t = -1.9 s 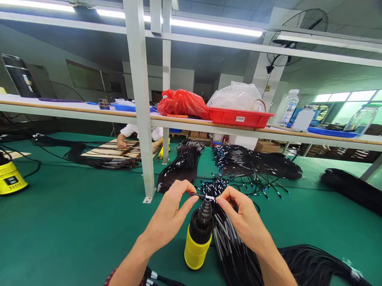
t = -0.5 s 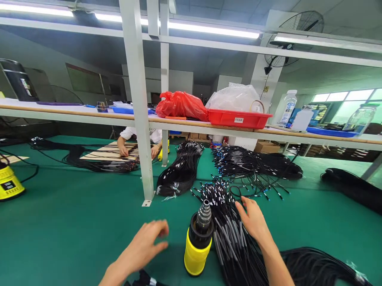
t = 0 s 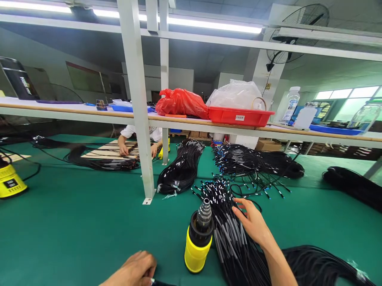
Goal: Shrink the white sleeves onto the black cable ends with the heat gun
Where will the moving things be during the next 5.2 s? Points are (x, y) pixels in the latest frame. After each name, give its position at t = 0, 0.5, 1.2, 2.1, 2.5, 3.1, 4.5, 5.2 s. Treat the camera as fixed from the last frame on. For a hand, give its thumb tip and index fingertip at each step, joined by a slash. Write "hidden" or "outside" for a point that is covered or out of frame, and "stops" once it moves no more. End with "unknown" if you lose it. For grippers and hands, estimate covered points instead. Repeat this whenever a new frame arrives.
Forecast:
black cable with white sleeve: (153, 281) (156, 245) (207, 208) (209, 202) stops
left hand: (144, 282)/(150, 281) (151, 252)/(152, 254) (192, 211)/(194, 216) (198, 197)/(188, 212) (195, 194)/(189, 212) (194, 199)/(191, 204) (194, 195)/(188, 218) (196, 193)/(189, 215)
right hand: (235, 206)/(233, 200) (240, 211)/(235, 208) (219, 207)/(224, 225) (216, 200)/(224, 213) (216, 200)/(224, 214) (217, 200)/(217, 210) (220, 199)/(221, 213) (218, 200)/(219, 212)

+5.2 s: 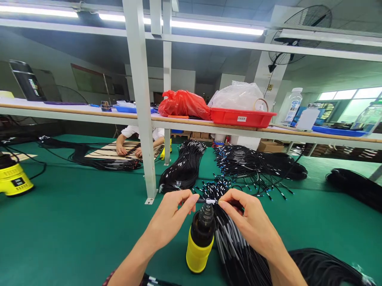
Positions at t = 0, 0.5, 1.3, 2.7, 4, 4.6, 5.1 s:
left hand: (199, 192)/(192, 214) (199, 195)/(195, 206) (199, 193)/(190, 213) (196, 192)/(190, 213) (199, 195)/(194, 211) (194, 190)/(184, 213) (196, 192)/(188, 211)

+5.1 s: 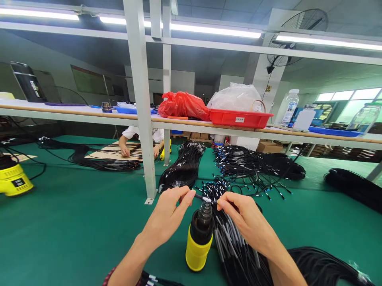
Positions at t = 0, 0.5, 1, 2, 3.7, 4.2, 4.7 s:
black cable with white sleeve: (207, 199) (206, 197) (207, 199) (238, 192) hidden hidden hidden
black cable with white sleeve: hidden hidden hidden hidden hidden (159, 271) outside
left hand: (195, 190)/(187, 209) (196, 192)/(192, 205) (196, 193)/(191, 209) (184, 197)/(182, 211) unknown
right hand: (220, 198)/(222, 214) (217, 197)/(219, 209) (218, 199)/(217, 208) (245, 194)/(246, 217) (247, 231)/(242, 228) (217, 260)/(212, 263) (217, 258)/(214, 266)

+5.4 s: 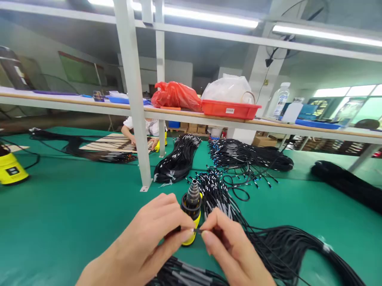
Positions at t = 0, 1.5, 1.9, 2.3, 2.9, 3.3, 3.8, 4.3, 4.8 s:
black cable with white sleeve: (196, 230) (194, 181) stops
left hand: (188, 233)/(190, 238) (184, 174)/(177, 188) (185, 175)/(179, 186) (185, 176)/(180, 184) (185, 174)/(179, 189) (185, 174)/(182, 186) (183, 174)/(180, 186) (182, 176)/(183, 181) (182, 176)/(182, 182)
right hand: (204, 234)/(201, 243) (200, 179)/(208, 186) (201, 179)/(208, 185) (199, 179)/(207, 185) (202, 179)/(202, 188) stops

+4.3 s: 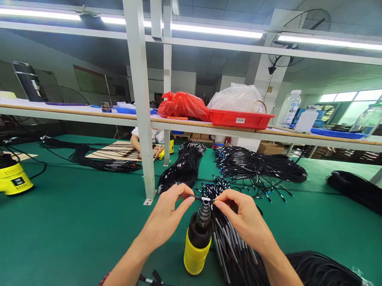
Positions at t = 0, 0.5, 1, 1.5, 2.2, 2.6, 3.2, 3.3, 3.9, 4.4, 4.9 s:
black cable with white sleeve: hidden hidden hidden hidden (173, 274) (187, 253) (213, 213) (213, 210) (208, 201) stops
left hand: (194, 196)/(194, 201) (193, 196)/(193, 202) (195, 194)/(196, 199) (165, 277)/(169, 269) (175, 275)/(172, 280) unknown
right hand: (216, 200)/(214, 209) (216, 200)/(217, 211) (219, 198)/(220, 210) (241, 226)/(240, 220) (235, 227)/(229, 224) (239, 262)/(228, 244) (222, 212)/(230, 227) (220, 208)/(229, 222) (214, 201)/(221, 210) (215, 201)/(220, 209) (217, 200)/(215, 209)

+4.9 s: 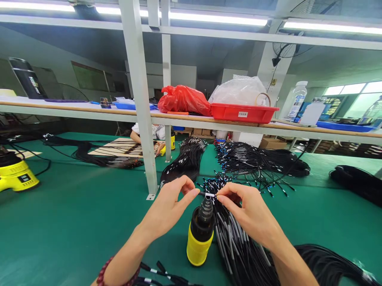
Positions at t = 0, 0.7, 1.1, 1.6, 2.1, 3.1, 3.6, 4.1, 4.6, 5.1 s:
left hand: (198, 189)/(194, 196) (198, 192)/(195, 199) (197, 186)/(191, 201) (198, 191)/(195, 197) (194, 186)/(187, 206) (196, 187)/(187, 207) (172, 241)/(172, 238) (169, 282)/(173, 281) (145, 274)/(149, 278) (149, 265)/(146, 277)
right hand: (219, 196)/(217, 204) (218, 196)/(216, 202) (219, 195)/(218, 204) (219, 197)/(217, 202) (219, 197)/(219, 211) (219, 201)/(222, 218) (242, 195)/(241, 194) (237, 196)/(235, 196) (247, 198)/(243, 199) (241, 214)/(236, 216)

